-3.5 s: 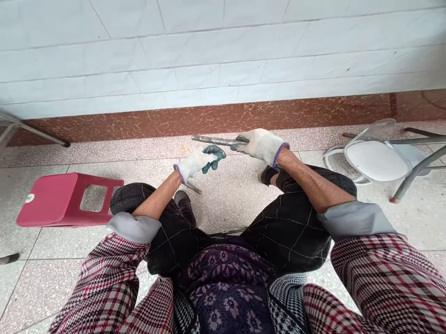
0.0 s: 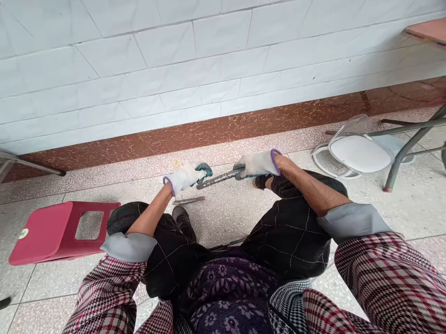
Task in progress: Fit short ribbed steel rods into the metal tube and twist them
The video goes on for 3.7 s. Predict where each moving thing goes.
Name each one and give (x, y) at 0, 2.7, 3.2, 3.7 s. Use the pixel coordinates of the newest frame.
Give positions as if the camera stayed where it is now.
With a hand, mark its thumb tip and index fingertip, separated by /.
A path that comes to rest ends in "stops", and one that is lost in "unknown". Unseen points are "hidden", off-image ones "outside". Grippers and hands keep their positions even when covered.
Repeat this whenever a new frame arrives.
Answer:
wire-wrapped metal tube: (230, 175) hidden hidden (205, 150)
left hand: (208, 165)/(207, 163) (204, 167)/(209, 161) (207, 161)/(209, 152) (205, 157)/(210, 150)

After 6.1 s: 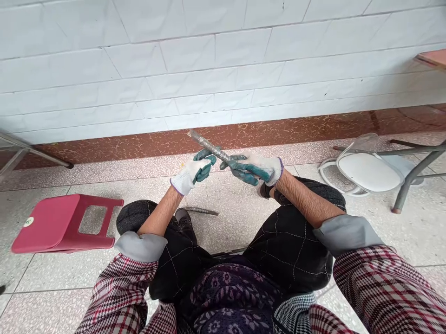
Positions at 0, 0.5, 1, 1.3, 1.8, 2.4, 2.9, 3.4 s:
wire-wrapped metal tube: (225, 157) (225, 157) (224, 158) (222, 159) (231, 189) (227, 161) (223, 167) (224, 160)
left hand: (214, 161)/(215, 156) (214, 160)/(214, 158) (213, 164)/(214, 159) (214, 162)/(215, 159) (214, 173)/(213, 173) (217, 163)/(215, 165) (214, 167)/(216, 163) (213, 161)/(214, 156)
right hand: (227, 166)/(224, 168) (225, 165)/(226, 164) (225, 165)/(224, 167) (223, 169)/(225, 166) (234, 187)/(234, 185) (231, 169)/(227, 172) (224, 173)/(221, 177) (223, 168)/(226, 169)

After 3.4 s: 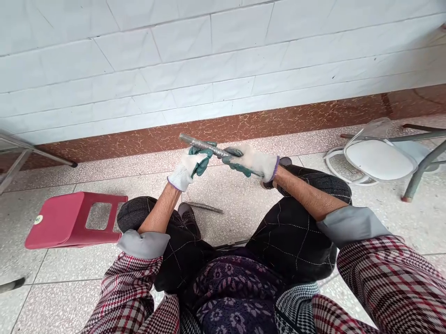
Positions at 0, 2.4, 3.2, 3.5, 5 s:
wire-wrapped metal tube: (222, 154) (235, 160) (208, 135) (203, 134) (208, 133)
left hand: (211, 155)/(212, 151) (215, 168)/(216, 166) (196, 136)/(200, 128) (193, 134)/(197, 124) (191, 136)/(186, 135)
right hand: (222, 162)/(225, 163) (234, 166)/(237, 165) (210, 140)/(210, 146) (209, 135)/(204, 149) (212, 142)/(209, 144)

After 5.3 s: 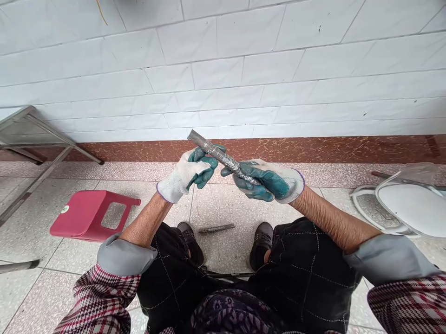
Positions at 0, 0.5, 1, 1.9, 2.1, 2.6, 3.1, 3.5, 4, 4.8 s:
wire-wrapped metal tube: (229, 161) (234, 170) (236, 167) (247, 204) (254, 171) (244, 177) (260, 162) (250, 165) (251, 178) (256, 183)
left hand: (215, 167)/(223, 153) (212, 172)/(220, 155) (217, 170)/(223, 156) (227, 193)/(229, 191) (232, 186)/(238, 186) (227, 173)/(230, 174) (234, 177)/(239, 176) (229, 166)/(231, 167) (233, 184)/(236, 183) (232, 179)/(237, 179)
right hand: (237, 171)/(225, 175) (236, 176)/(227, 177) (242, 178)/(233, 179) (248, 203)/(246, 197) (252, 181)/(251, 179) (250, 191)/(243, 187) (257, 170)/(255, 165) (250, 176)/(245, 171) (258, 189)/(254, 182) (262, 192)/(255, 185)

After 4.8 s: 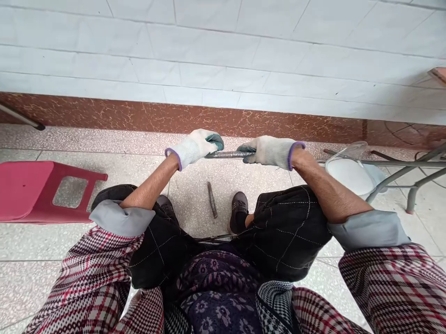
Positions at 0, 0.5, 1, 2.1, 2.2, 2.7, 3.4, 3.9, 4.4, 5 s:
wire-wrapped metal tube: (240, 154) (241, 132) (241, 162) (240, 151) (242, 143) (241, 137) (243, 131) (240, 159) (243, 133) (241, 153)
short ribbed steel rod: (212, 199) (212, 199) (212, 199) (212, 199) (212, 199) (221, 196) (218, 200) stops
right hand: (245, 162)/(238, 156) (240, 148)/(231, 141) (244, 169)/(234, 160) (246, 157)/(239, 151) (246, 152)/(241, 145) (242, 152)/(234, 145) (242, 142)/(236, 133) (245, 170)/(238, 161) (241, 144)/(235, 136) (245, 163)/(238, 156)

